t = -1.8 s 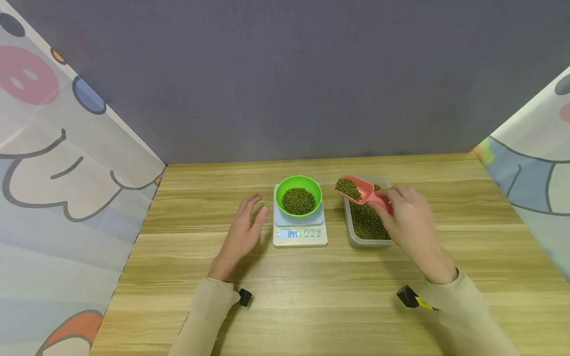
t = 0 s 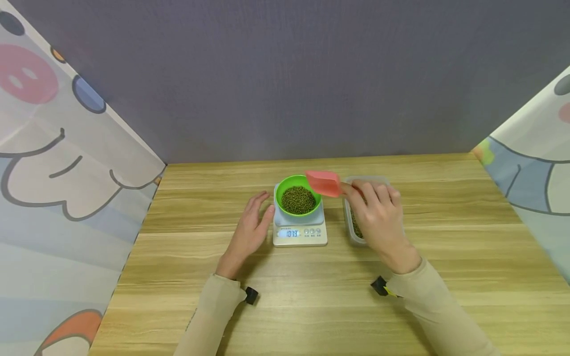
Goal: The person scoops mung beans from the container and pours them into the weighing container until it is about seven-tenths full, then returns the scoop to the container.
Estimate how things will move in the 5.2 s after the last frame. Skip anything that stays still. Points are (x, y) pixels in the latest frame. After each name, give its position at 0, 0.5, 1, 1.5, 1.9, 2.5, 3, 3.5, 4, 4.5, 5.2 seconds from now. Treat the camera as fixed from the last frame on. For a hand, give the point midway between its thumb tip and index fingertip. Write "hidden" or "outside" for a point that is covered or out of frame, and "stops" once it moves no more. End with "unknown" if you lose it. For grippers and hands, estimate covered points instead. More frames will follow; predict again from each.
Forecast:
pink plastic scoop: (333, 186) (347, 193) (370, 201) (386, 209) (385, 211) (384, 213) (377, 209) stops
right hand: (345, 189) (360, 197) (385, 209) (401, 219) (400, 222) (397, 221) (387, 216) (382, 212) (382, 213) (384, 216) (391, 217)

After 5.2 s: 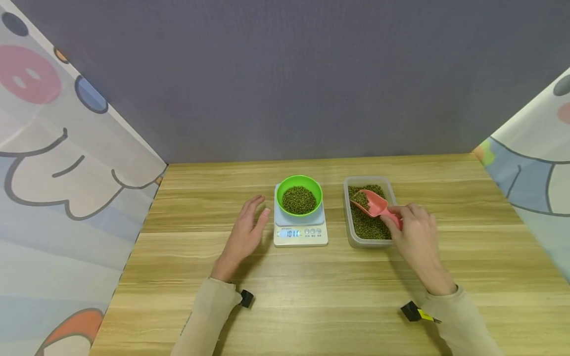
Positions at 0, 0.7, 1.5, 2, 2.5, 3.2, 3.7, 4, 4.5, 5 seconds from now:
pink plastic scoop: (377, 207) (368, 194) (336, 192) (331, 185) (336, 187) (369, 200) (383, 208) (384, 215) (381, 217) (376, 211)
right hand: (392, 217) (383, 205) (348, 197) (341, 189) (347, 192) (384, 208) (398, 218) (398, 224) (392, 225) (383, 220)

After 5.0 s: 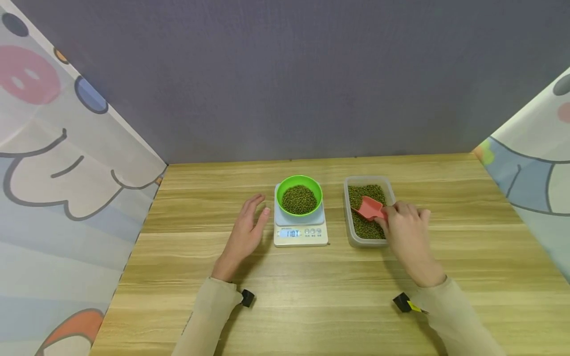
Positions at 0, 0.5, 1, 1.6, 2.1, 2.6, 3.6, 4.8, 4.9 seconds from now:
pink plastic scoop: (376, 211) (372, 207) (369, 205) (369, 203) (372, 204) (374, 206) (376, 199) (329, 191) (327, 190)
right hand: (383, 220) (379, 217) (377, 214) (379, 210) (383, 215) (386, 218) (389, 211) (338, 194) (337, 193)

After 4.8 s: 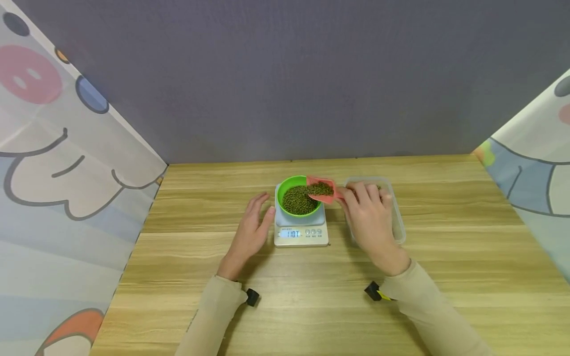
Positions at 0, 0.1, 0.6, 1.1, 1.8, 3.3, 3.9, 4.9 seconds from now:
pink plastic scoop: (330, 192) (328, 191) (327, 189) (338, 192) (372, 207) (394, 224) (385, 227) (375, 225)
right hand: (339, 195) (338, 194) (340, 192) (350, 197) (387, 215) (410, 222) (392, 230) (388, 230)

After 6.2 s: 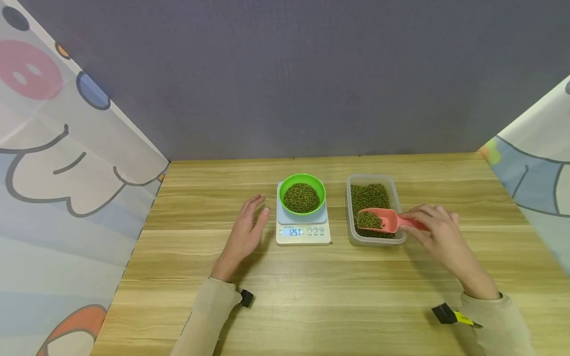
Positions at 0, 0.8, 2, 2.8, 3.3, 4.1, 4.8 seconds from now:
pink plastic scoop: (389, 222) (391, 220) (352, 189) (334, 182) (335, 180) (343, 184) (362, 186)
right hand: (407, 229) (409, 228) (367, 193) (346, 183) (345, 179) (357, 182) (377, 189)

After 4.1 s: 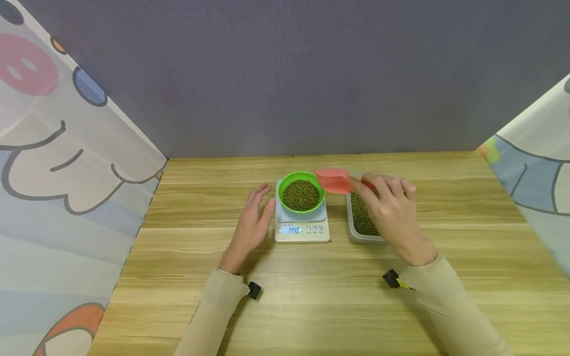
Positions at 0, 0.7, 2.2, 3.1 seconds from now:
pink plastic scoop: (343, 182) (361, 184) (374, 196) (369, 200)
right hand: (357, 181) (376, 187) (386, 205) (377, 214)

